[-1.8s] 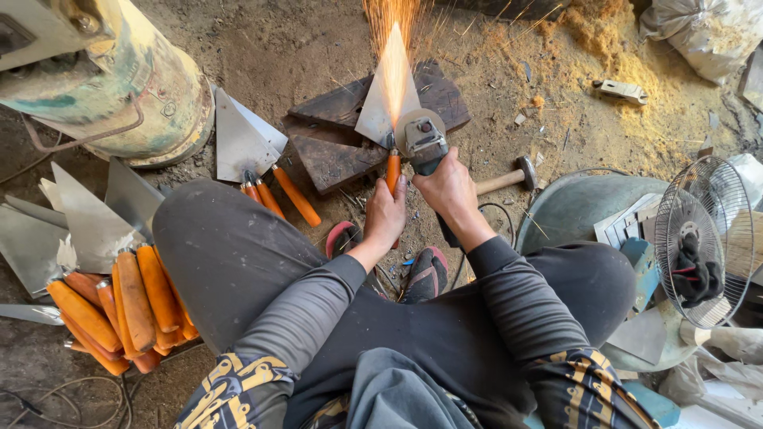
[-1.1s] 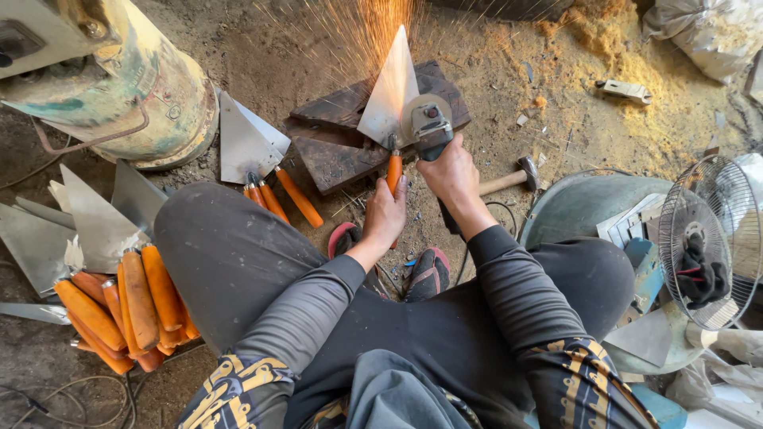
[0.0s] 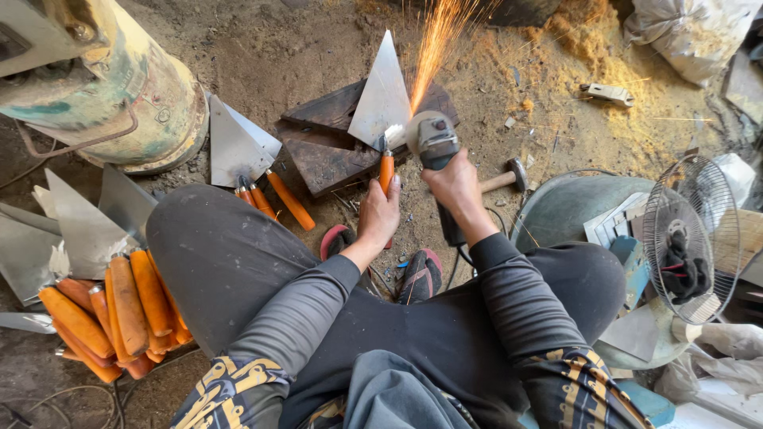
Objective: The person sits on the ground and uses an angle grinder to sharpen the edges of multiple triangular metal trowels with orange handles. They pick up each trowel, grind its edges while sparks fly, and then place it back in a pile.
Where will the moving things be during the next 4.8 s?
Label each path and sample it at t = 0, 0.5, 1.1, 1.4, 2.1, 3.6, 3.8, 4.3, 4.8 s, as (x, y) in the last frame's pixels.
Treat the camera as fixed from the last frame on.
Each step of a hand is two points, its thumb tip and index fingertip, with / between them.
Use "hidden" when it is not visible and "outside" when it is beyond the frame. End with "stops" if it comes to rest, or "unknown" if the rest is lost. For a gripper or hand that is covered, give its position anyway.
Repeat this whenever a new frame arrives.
angle grinder: (440, 160) (428, 170) (425, 163) (426, 145) (436, 149) (460, 166) (451, 162) (427, 166) (424, 162)
triangular trowel with orange handle: (385, 139) (386, 139) (389, 136) (388, 139) (387, 141) (387, 109) (376, 129) stops
left hand: (396, 178)/(386, 191) (396, 176)/(385, 188) (396, 177)/(386, 187) (397, 177)/(384, 187) (395, 178)/(383, 191) (297, 78)/(298, 86) (306, 59)/(304, 68) (319, 54)/(309, 59) (326, 55)/(319, 62)
right hand: (427, 173)/(453, 158) (420, 179)/(448, 166) (415, 180)/(442, 161) (414, 161)/(443, 143) (424, 166)/(450, 148) (443, 177)/(469, 159) (434, 173)/(463, 156) (417, 182)/(445, 163) (412, 178)/(439, 161)

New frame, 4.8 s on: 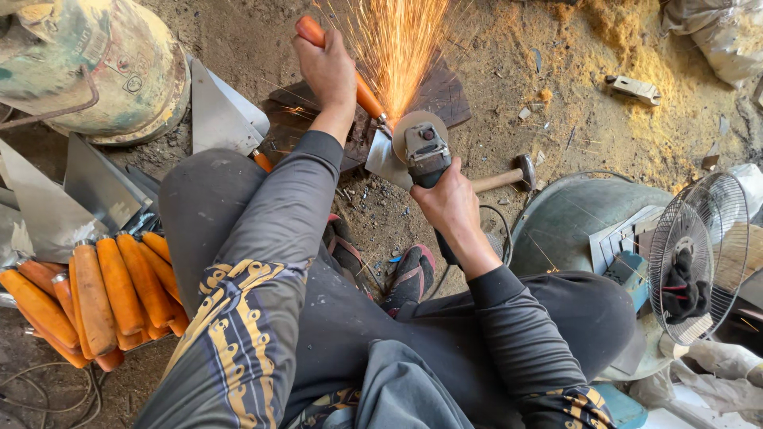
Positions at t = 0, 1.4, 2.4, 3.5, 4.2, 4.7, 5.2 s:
angle grinder: (430, 172) (417, 152) (416, 150) (420, 164) (418, 158) (426, 150) (416, 151)
left hand: (333, 31)/(324, 38) (366, 15)/(355, 30) (362, 15)/(351, 26) (352, 17)/(340, 26) (349, 18)/(338, 26) (351, 24)/(340, 34) (355, 21)/(343, 29)
right hand: (416, 188)/(448, 171) (407, 169)/(437, 148) (409, 166)/(438, 144) (414, 175)/(443, 157) (408, 172)/(438, 151) (411, 164)/(441, 149) (404, 167)/(433, 144)

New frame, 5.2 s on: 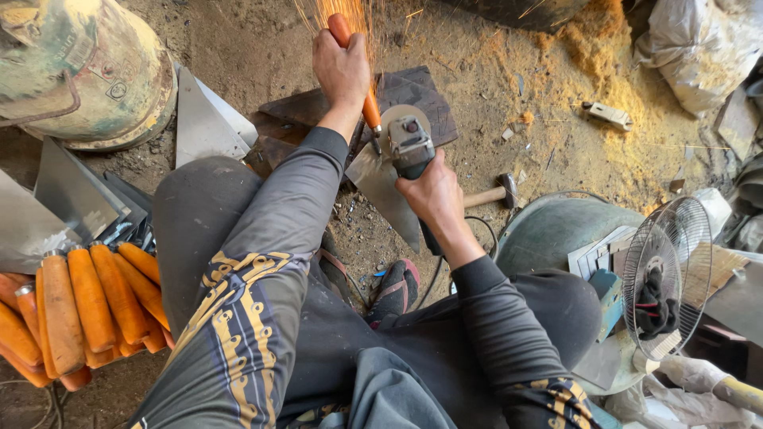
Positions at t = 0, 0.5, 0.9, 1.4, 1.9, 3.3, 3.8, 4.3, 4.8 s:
angle grinder: (415, 167) (413, 164) (417, 178) (413, 167) (467, 186) (424, 188) (422, 186) (425, 182) (427, 174)
triangular trowel with orange handle: (377, 135) (373, 137) (373, 135) (374, 138) (373, 148) (389, 154) (387, 153) (387, 156) (387, 160)
left hand: (356, 35)/(343, 42) (353, 35)/(342, 46) (350, 33)/(335, 40) (351, 40)/(338, 48) (317, 87)/(302, 90) (395, 212)/(378, 208) (391, 211)/(373, 207) (387, 213)/(371, 207) (384, 216)/(367, 212)
right hand: (403, 183)/(431, 159) (397, 173)/(424, 151) (404, 191)/(436, 166) (398, 181)/(430, 162) (447, 193)/(477, 179) (410, 203)/(440, 187) (408, 197)/(439, 183) (409, 196)/(441, 180) (409, 192)/(445, 171)

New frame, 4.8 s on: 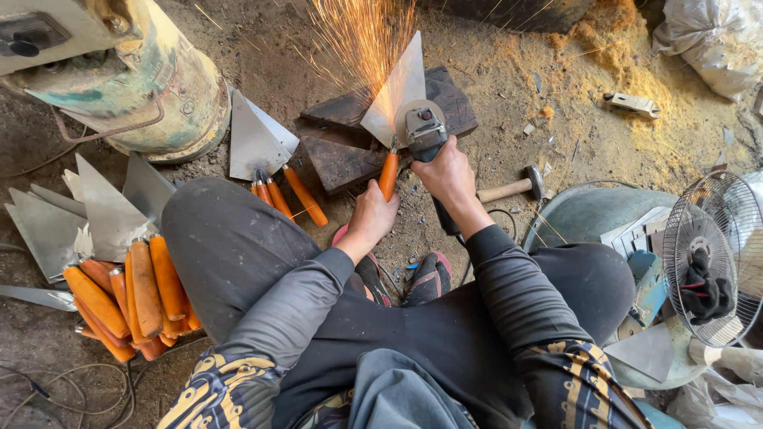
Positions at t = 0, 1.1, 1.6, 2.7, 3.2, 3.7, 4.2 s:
angle grinder: (429, 149) (512, 171) (474, 170) (481, 169) (500, 146) (483, 155) (446, 161)
triangular trowel with orange handle: (393, 141) (73, 242) (61, 277) (92, 252) stops
triangular trowel with orange handle: (283, 163) (283, 163) (283, 163) (280, 163) (236, 92) (403, 122) (408, 128)
left hand: (395, 193)/(381, 192) (106, 313)/(74, 308) (118, 292)/(101, 304) (309, 180)/(309, 189) (234, 146)/(237, 142) (412, 159)/(392, 165) (419, 171)/(408, 175)
right hand: (414, 165)/(447, 145) (498, 162)/(500, 157) (457, 169)/(466, 144) (464, 159)/(475, 144) (476, 151)/(491, 130) (463, 159)/(492, 146) (435, 178)/(463, 154)

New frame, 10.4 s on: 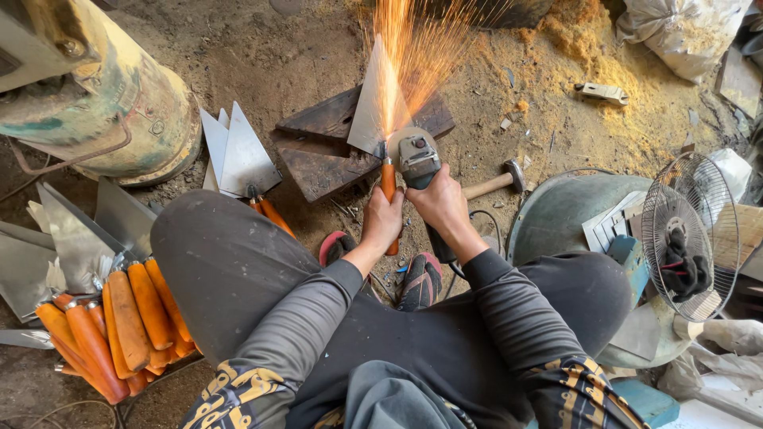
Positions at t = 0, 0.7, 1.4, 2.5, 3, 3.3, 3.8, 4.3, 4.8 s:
angle grinder: (422, 176) (422, 166) (423, 176) (439, 154) (428, 170) (432, 174) (439, 182) (493, 171) (509, 165)
triangular trowel with orange handle: (386, 148) (386, 146) (387, 149) (393, 146) (387, 150) (387, 150) (388, 149) (363, 135) (361, 122)
left hand: (400, 190)/(390, 194) (399, 190)/(387, 193) (400, 192)/(387, 196) (398, 191)/(385, 197) (398, 188)/(384, 196) (397, 188)/(383, 195) (396, 189)/(385, 199) (341, 171)/(345, 146) (270, 79)/(280, 87)
right hand: (410, 189)/(439, 173) (409, 178)/(436, 163) (411, 191)/(440, 170) (423, 166)/(449, 153) (422, 179)/(452, 162) (421, 184)/(448, 170) (425, 195)/(447, 184) (476, 170)/(488, 162) (488, 168)/(513, 154)

